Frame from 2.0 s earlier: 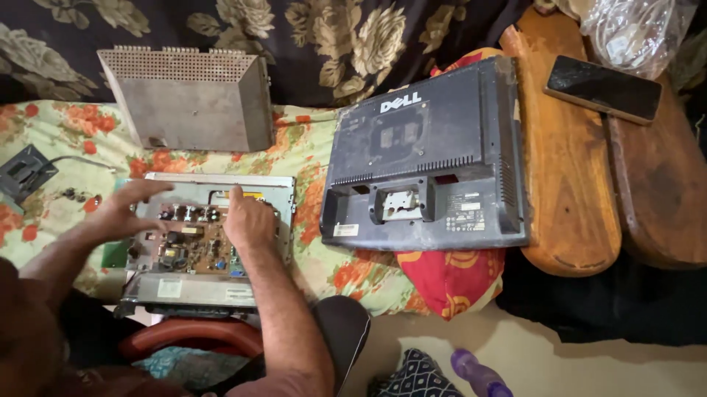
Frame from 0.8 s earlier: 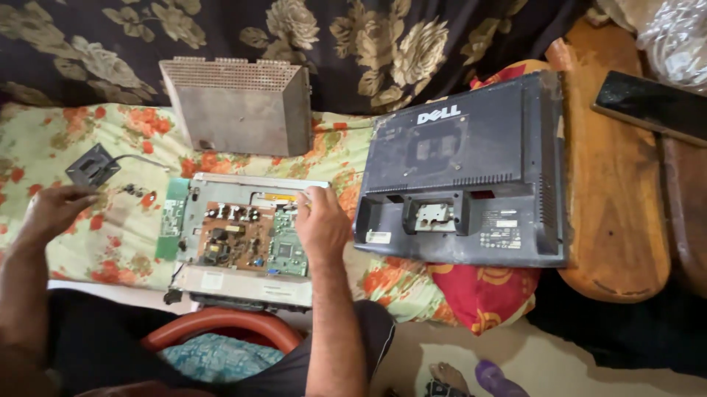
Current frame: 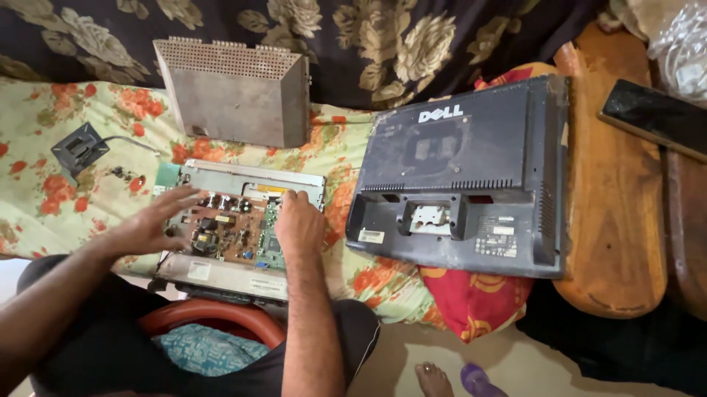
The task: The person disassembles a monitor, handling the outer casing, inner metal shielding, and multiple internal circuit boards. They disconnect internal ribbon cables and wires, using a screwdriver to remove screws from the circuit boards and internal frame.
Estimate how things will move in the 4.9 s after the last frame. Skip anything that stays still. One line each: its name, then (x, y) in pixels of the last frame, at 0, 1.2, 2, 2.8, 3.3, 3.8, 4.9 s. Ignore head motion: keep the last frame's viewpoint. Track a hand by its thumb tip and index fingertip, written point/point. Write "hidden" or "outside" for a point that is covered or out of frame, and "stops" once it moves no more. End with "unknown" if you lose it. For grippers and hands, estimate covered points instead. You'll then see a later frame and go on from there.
left hand: (187, 246)/(195, 197) (215, 256)/(239, 202) (222, 245)/(244, 195) (224, 243)/(246, 191) (224, 244)/(244, 194) (222, 245)/(244, 195) (222, 246)/(237, 191)
right hand: (282, 208)/(289, 200) (275, 219)/(276, 213) (276, 210)/(278, 203) (306, 200)/(314, 198) (305, 190)/(309, 188) (299, 189)/(309, 200) (297, 207)/(306, 205)

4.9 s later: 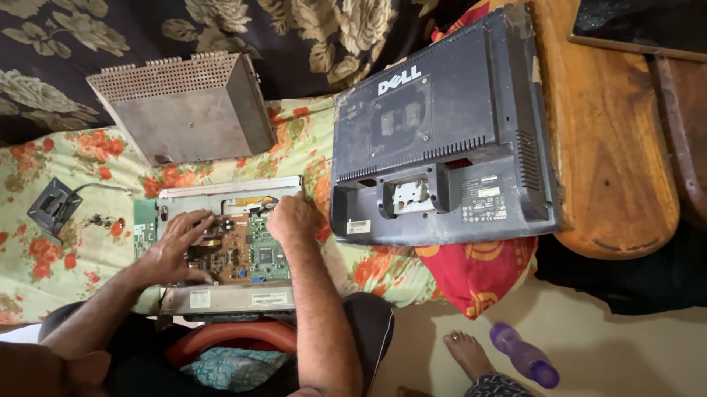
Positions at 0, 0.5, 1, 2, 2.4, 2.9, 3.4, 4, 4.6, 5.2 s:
metal frame with circuit boards: (230, 237) (230, 237) (230, 237) (230, 237) (230, 237) (230, 229) (231, 229) (221, 225) (223, 226) (224, 230)
yellow screwdriver: hidden hidden hidden hidden hidden (244, 282) (271, 322) (244, 307) (249, 289) (251, 290)
left hand: (210, 276)/(210, 217) (224, 254)/(223, 216) (221, 246)/(217, 216) (218, 245)/(214, 218) (220, 241)/(213, 211) (221, 282)/(222, 256) (226, 279)/(228, 277) (211, 267)/(211, 262) (213, 268)/(212, 262) (215, 273)/(216, 267)
right hand: (276, 219)/(285, 214) (270, 221)/(285, 217) (272, 224)/(285, 218) (270, 227)/(277, 216) (273, 212)/(275, 208) (237, 278)/(241, 269) (246, 325)/(250, 311) (242, 317)/(249, 296) (246, 301)/(252, 280) (251, 300)/(251, 288)

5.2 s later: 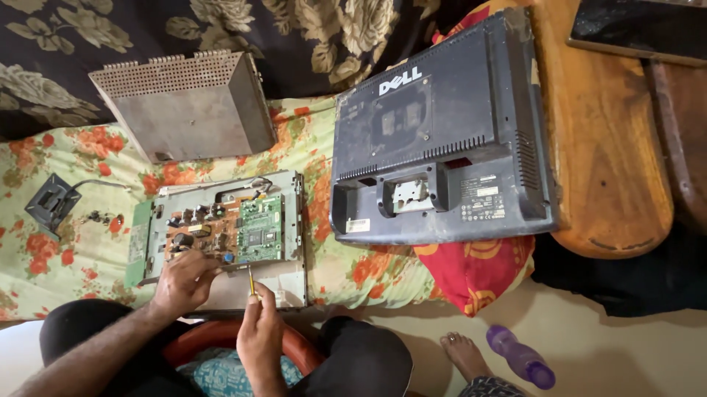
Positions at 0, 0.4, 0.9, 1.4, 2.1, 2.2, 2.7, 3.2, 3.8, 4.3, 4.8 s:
yellow screwdriver: (253, 287) (269, 286) (272, 279) (269, 280) (274, 276) (276, 275) (273, 274) (271, 287) (263, 283) stops
left hand: (217, 269)/(218, 264) (244, 271)/(247, 264) (244, 262)/(260, 260) (239, 263)/(257, 262) (240, 265)/(257, 261) (241, 264)/(257, 261) (244, 263)/(257, 263) (246, 271)/(254, 259) (246, 271)/(253, 260) (243, 270)/(253, 260) (239, 267)/(254, 263)
right hand: (253, 297)/(253, 285) (266, 289)/(264, 279) (267, 286)/(270, 277) (265, 287)/(268, 279) (268, 266)/(267, 274) (269, 266)/(267, 274) (269, 265)/(272, 274) (266, 291)/(273, 278) (260, 289)/(263, 274) stops

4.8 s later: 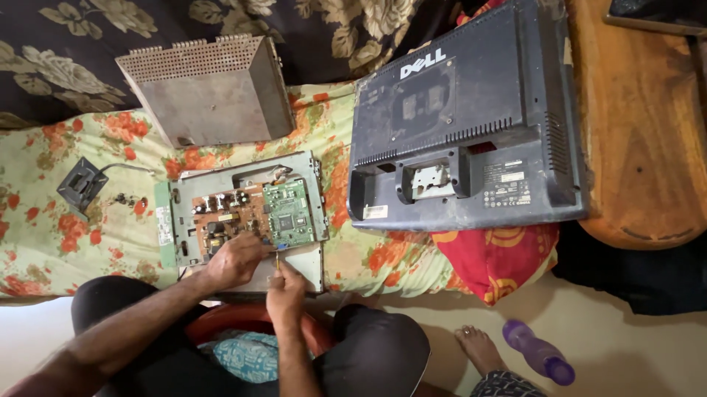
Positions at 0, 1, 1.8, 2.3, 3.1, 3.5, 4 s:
yellow screwdriver: (278, 265) (298, 261) (296, 260) (295, 261) (288, 264) (289, 259) (288, 257)
right hand: (276, 272)/(277, 256) (291, 252)/(291, 255) (289, 253)/(290, 259) (288, 254)/(291, 259) (275, 279)/(285, 253) (283, 280)/(287, 253) (290, 283)/(296, 253)

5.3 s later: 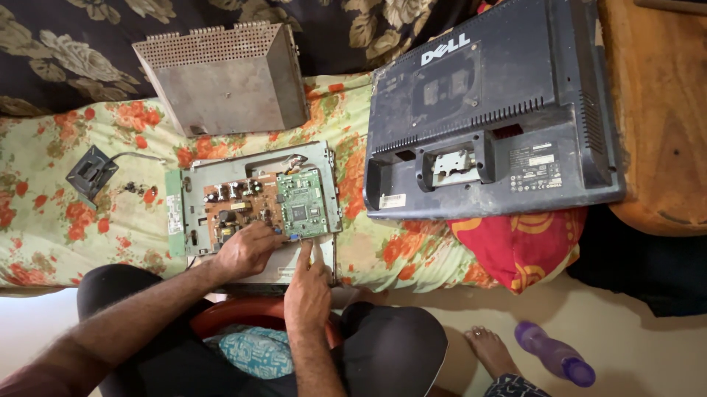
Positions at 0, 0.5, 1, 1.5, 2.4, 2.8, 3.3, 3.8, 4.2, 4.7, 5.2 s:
yellow screwdriver: (303, 244) (301, 245) (297, 249) (295, 247) (286, 240) (264, 185) (256, 184) (269, 181) stops
left hand: (273, 244)/(285, 237) (270, 245)/(281, 237) (208, 207)/(203, 177) (239, 228)/(230, 170) (229, 229)/(225, 173) (228, 230)/(229, 177) (231, 228)/(230, 176) (232, 226)/(231, 176) (235, 231)/(233, 178) (231, 225)/(228, 173) (227, 226)/(220, 165)
right hand: (305, 271)/(312, 240) (300, 272)/(311, 243) (294, 271)/(305, 246) (296, 269)/(305, 245) (286, 250)/(288, 238) (282, 191)/(283, 180) (274, 195)/(276, 177) (292, 181)/(293, 181) (296, 186)/(293, 181) (289, 194)/(287, 178) (285, 183)/(287, 180)

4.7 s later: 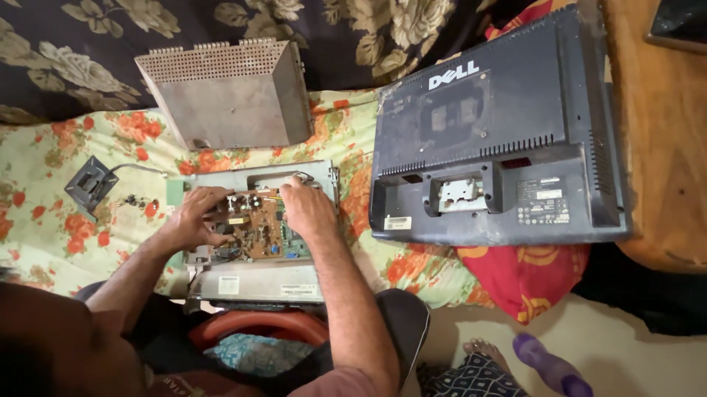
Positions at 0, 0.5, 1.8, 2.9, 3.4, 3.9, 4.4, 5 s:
metal frame with circuit boards: (261, 215) (260, 216) (259, 217) (259, 215) (259, 212) (258, 214) (256, 210) (227, 178)
left hand: (230, 242)/(229, 191) (227, 243)/(220, 182) (187, 271)/(196, 263) (174, 260)/(182, 251) (170, 259)/(177, 248) (178, 258)/(186, 251) (172, 255)/(178, 250) (133, 253)/(138, 248)
right hand: (290, 213)/(289, 197) (287, 202)/(289, 198) (220, 224)/(230, 200) (197, 261)/(208, 255) (192, 255)/(202, 254) (212, 256)/(216, 247) (216, 254)/(212, 239) (155, 245)/(159, 231)

